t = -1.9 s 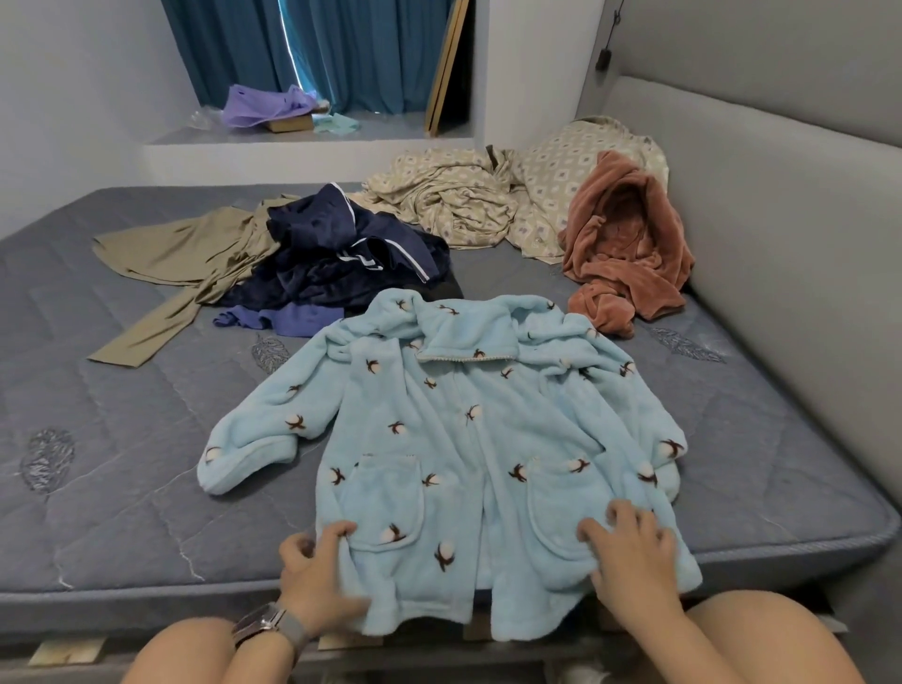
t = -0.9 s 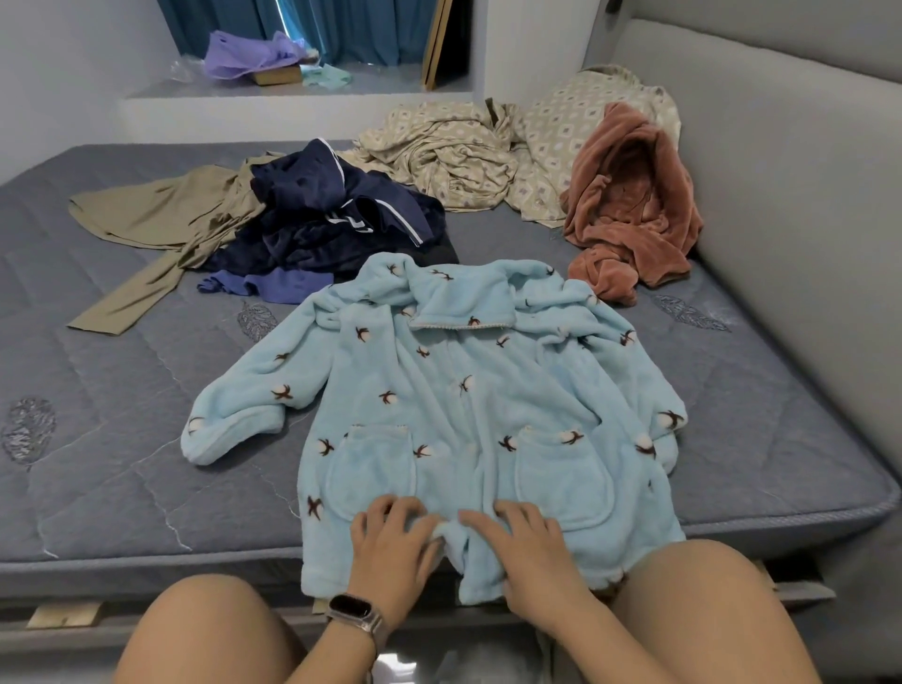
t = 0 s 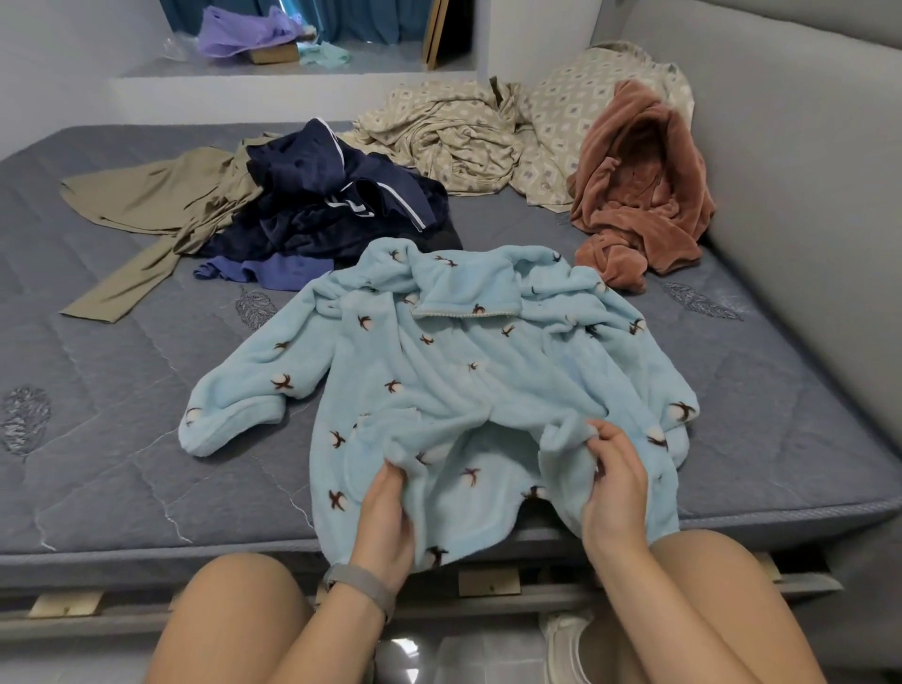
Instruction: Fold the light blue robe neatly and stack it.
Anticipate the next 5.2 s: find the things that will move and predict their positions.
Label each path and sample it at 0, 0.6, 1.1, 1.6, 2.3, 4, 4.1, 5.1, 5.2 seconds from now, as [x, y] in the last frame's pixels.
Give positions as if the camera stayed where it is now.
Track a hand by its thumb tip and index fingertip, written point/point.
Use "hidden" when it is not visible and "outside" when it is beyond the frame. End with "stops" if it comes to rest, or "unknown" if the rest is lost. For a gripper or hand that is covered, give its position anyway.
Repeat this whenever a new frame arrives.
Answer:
light blue fleece robe: [476, 395] [476, 399] [476, 409] [471, 391] [464, 351] [545, 332] [540, 341] [488, 351] [517, 339]
left hand: [407, 442]/[432, 431] [457, 531]/[482, 474] [458, 509]/[459, 497] [433, 310]/[420, 316] [457, 256]/[444, 241] [665, 277]/[624, 288] [605, 291]/[574, 293] [534, 210]/[510, 216] [527, 239]/[499, 224]
right hand: [586, 434]/[577, 425] [566, 419]/[561, 400] [488, 493]/[474, 473] [513, 314]/[524, 308] [484, 251]/[497, 254] [641, 345]/[643, 270] [594, 374]/[599, 292] unknown

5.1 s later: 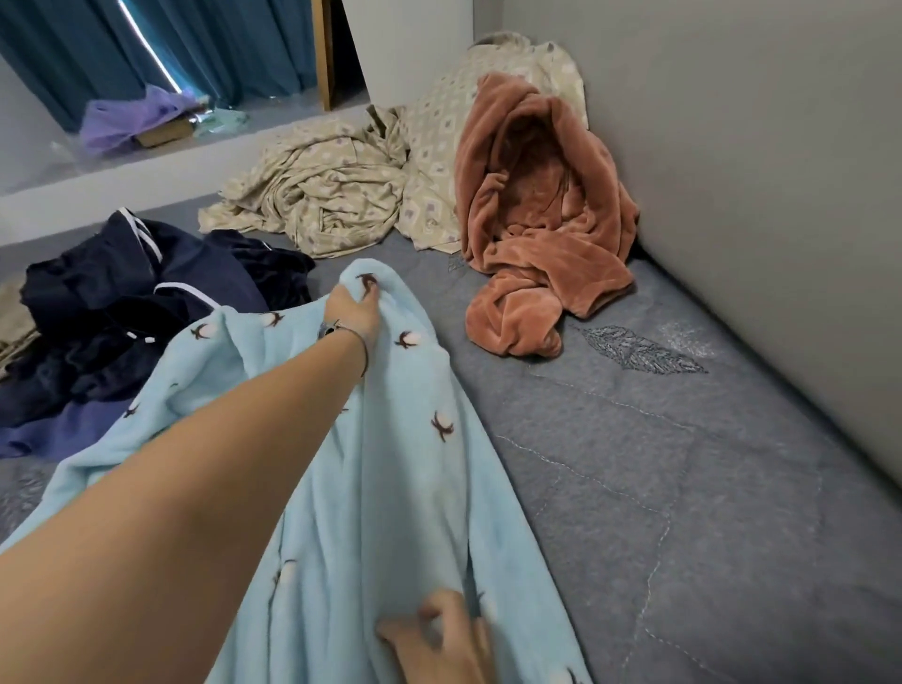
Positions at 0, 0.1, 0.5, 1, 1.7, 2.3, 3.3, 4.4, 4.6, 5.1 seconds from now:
light blue fleece robe: [352, 494] [356, 500] [326, 555] [271, 653] outside [321, 584] outside [270, 573] [270, 547] [263, 544]
left hand: [375, 279]/[355, 290] [379, 319]/[340, 305] [416, 430]/[399, 392] outside outside outside outside [169, 589]/[154, 545] [167, 561]/[150, 518] [119, 525]/[155, 526]

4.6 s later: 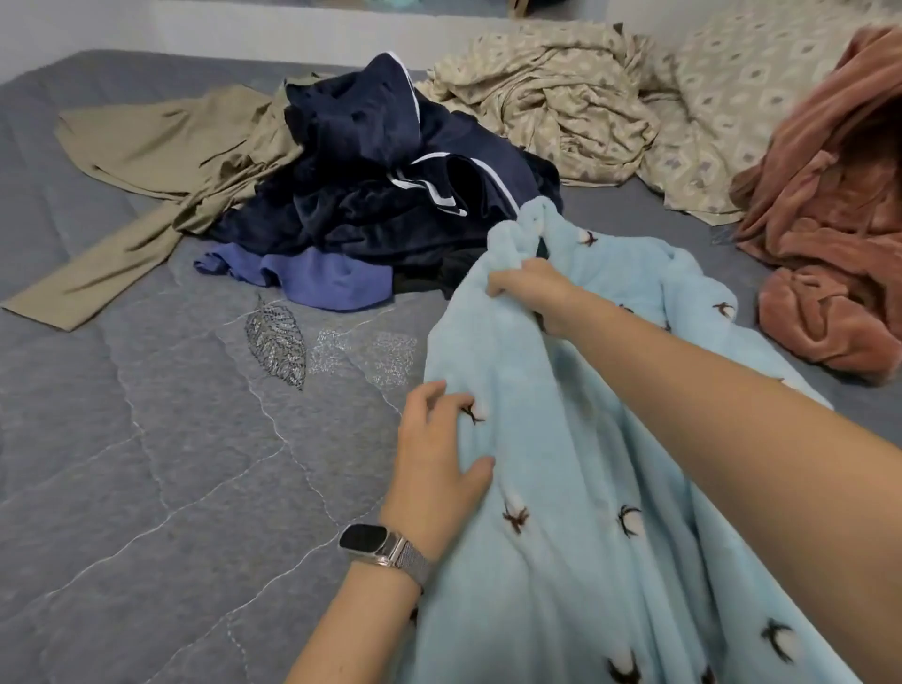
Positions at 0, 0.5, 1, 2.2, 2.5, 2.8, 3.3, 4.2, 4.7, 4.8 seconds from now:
light blue fleece robe: [592, 479] [576, 472] [589, 476] [666, 633] [628, 540] [581, 463] [592, 475] [727, 641] outside outside
left hand: [486, 455]/[476, 406] [461, 404]/[483, 416] [417, 401]/[358, 383] [462, 674]/[432, 617] [499, 395]/[476, 345] [517, 346]/[474, 289] [531, 341]/[513, 322] [455, 444]/[468, 449] outside/[431, 650] outside
right hand: [488, 292]/[494, 285] [456, 259]/[472, 246] [458, 328]/[463, 340] [672, 580]/[686, 561] [747, 344]/[730, 313] [657, 359]/[671, 254] [671, 352]/[673, 333] outside outside outside

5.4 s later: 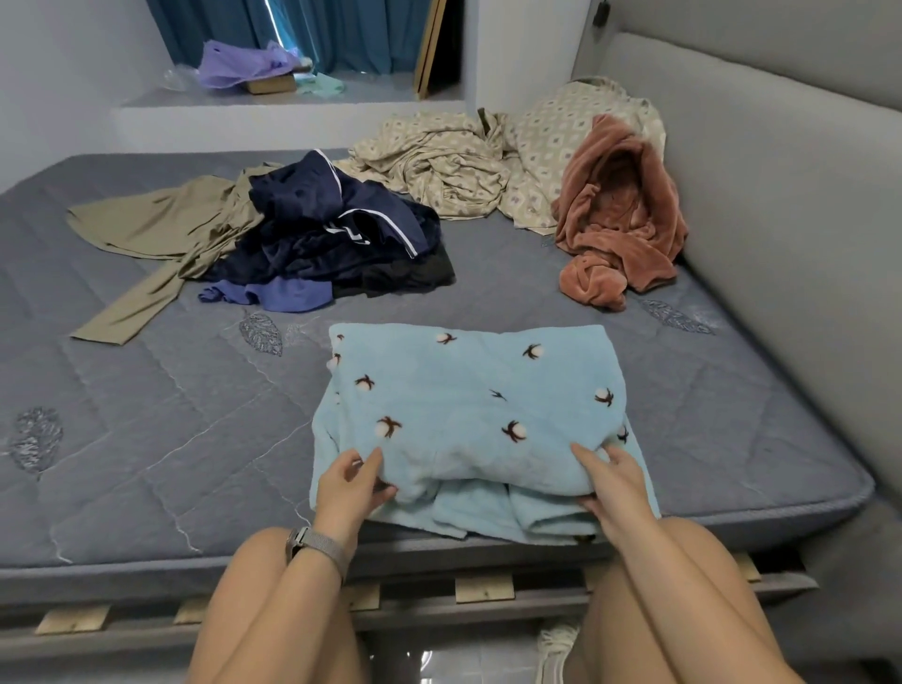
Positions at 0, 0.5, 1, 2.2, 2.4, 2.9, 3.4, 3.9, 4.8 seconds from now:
left hand: [382, 450]/[378, 466] [363, 479]/[340, 467] [445, 492]/[425, 433] [335, 342]/[337, 361] [337, 386]/[340, 406] [349, 414]/[355, 427] [345, 425]/[357, 438] [326, 415]/[307, 448] [467, 526]/[470, 451]
right hand: [569, 439]/[579, 434] [582, 468]/[619, 424] [506, 477]/[523, 431] [596, 338]/[602, 364] [601, 380]/[595, 397] [614, 443]/[607, 450] [616, 405]/[603, 425] [609, 415]/[612, 435] [500, 514]/[495, 447]

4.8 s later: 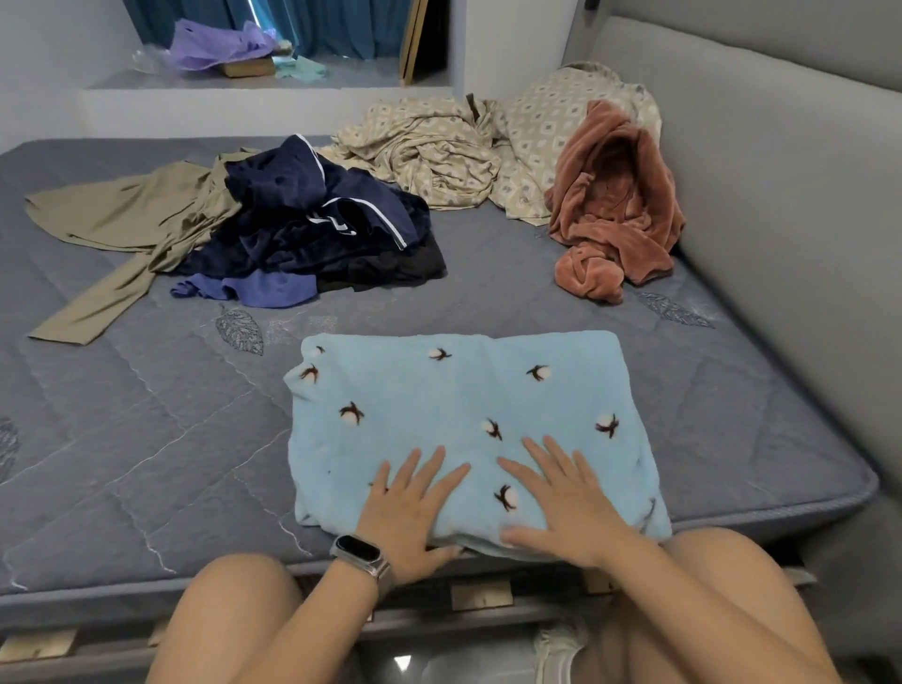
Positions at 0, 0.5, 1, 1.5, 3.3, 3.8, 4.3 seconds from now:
light blue fleece robe: [472, 440] [467, 436] [467, 430] [465, 426] [443, 338] [463, 281] [488, 391]
left hand: [467, 538]/[470, 458] [453, 577]/[472, 468] [425, 574]/[443, 466] [425, 545]/[422, 462] [372, 303]/[376, 299] [410, 301]/[413, 303] [406, 356]/[411, 383]
right hand: [503, 526]/[495, 453] [593, 585]/[538, 484] [611, 547]/[542, 451] [563, 524]/[557, 421] [475, 253]/[459, 270] [566, 316]/[544, 305] [539, 314]/[566, 324]

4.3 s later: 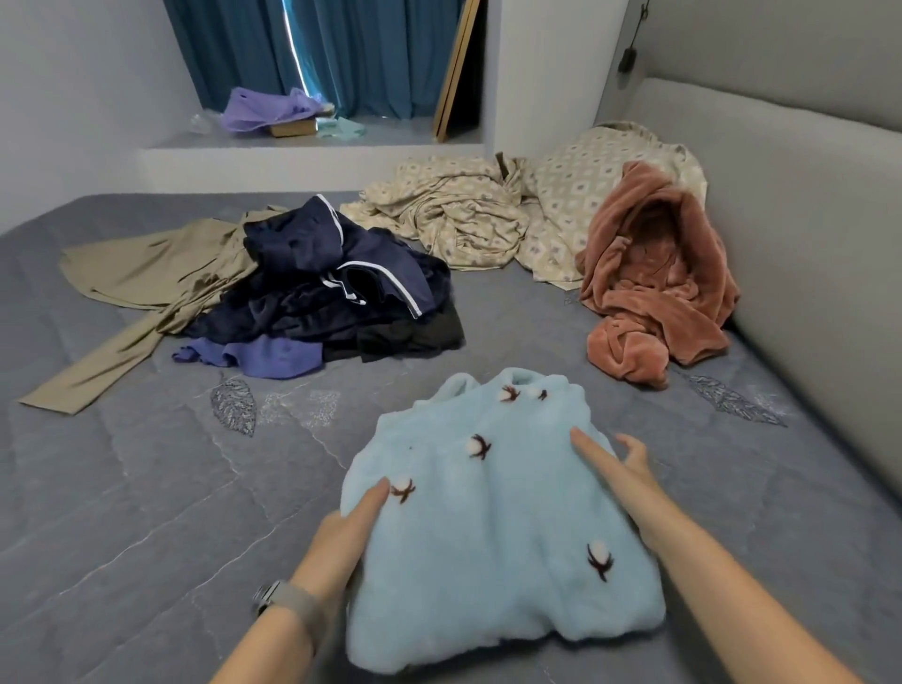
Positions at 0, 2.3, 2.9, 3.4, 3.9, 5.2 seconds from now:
right hand: [566, 427]/[601, 429] [515, 433]/[508, 403] [452, 427]/[476, 379] [530, 427]/[552, 399] [580, 463]/[558, 471] unknown

